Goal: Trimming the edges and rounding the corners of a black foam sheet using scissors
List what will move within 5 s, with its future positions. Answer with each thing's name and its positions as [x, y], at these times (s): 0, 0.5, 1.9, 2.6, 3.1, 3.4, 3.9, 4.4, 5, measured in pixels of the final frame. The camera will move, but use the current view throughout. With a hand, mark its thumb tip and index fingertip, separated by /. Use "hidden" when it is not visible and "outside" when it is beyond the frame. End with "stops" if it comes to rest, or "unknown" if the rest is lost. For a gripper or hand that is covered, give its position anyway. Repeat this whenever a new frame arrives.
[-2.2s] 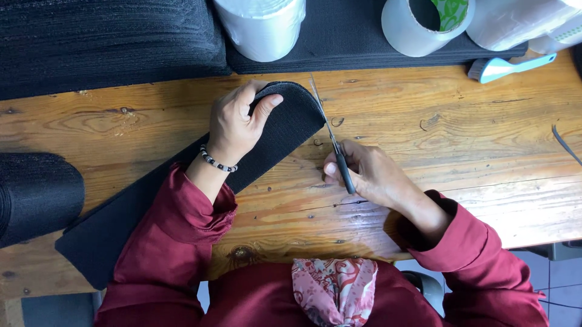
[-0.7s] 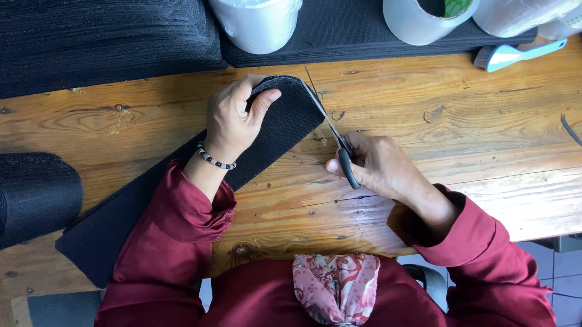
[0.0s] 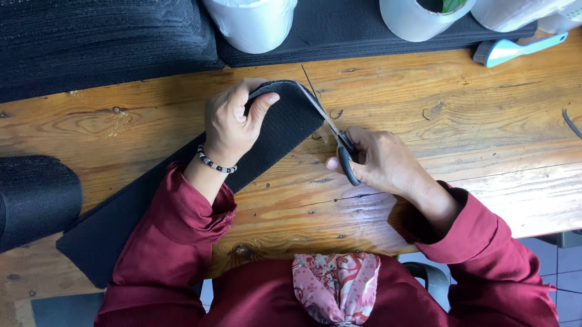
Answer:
left hand: [272, 93]/[264, 90] [269, 93]/[260, 94] [279, 99]/[272, 97] [278, 99]/[269, 97] [280, 102]/[271, 98] [283, 105]/[273, 100] [280, 103]/[271, 101] [283, 103]/[273, 102] [285, 104]/[275, 103]

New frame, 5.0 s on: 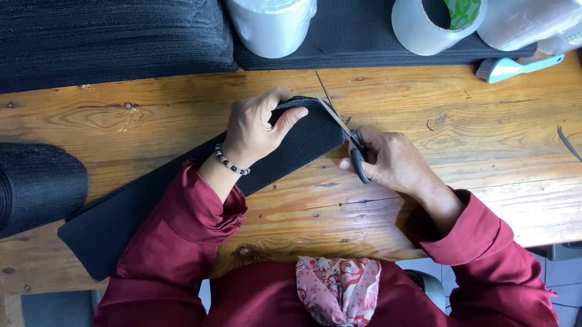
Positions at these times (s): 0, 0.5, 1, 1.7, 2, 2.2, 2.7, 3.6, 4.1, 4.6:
left hand: [301, 107]/[291, 106] [302, 106]/[293, 106] [306, 111]/[296, 108] [308, 112]/[297, 107] [309, 115]/[298, 112] [309, 114]/[299, 112] [311, 116]/[301, 115] [312, 119]/[302, 117] stops
right hand: [343, 162]/[358, 155] [342, 163]/[360, 155] [342, 162]/[358, 153] [342, 161]/[361, 153] [341, 162]/[359, 152] [342, 162]/[360, 151] [342, 162]/[361, 150] [344, 162]/[362, 148] [344, 162]/[362, 147] [349, 159]/[365, 144]

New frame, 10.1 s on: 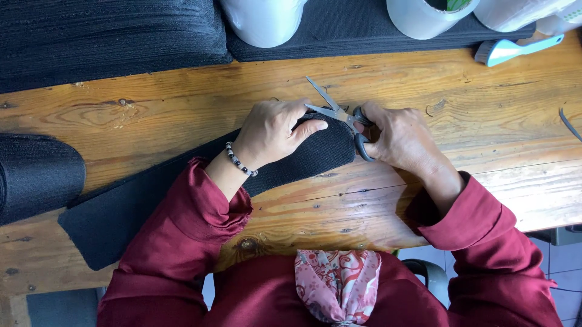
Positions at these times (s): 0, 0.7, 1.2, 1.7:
black-handled scissors: [349, 119] [349, 118] [385, 95] [365, 105]
right hand: [351, 142]/[368, 127] [352, 139]/[368, 126] [353, 126]/[360, 111] [345, 131]/[355, 129]

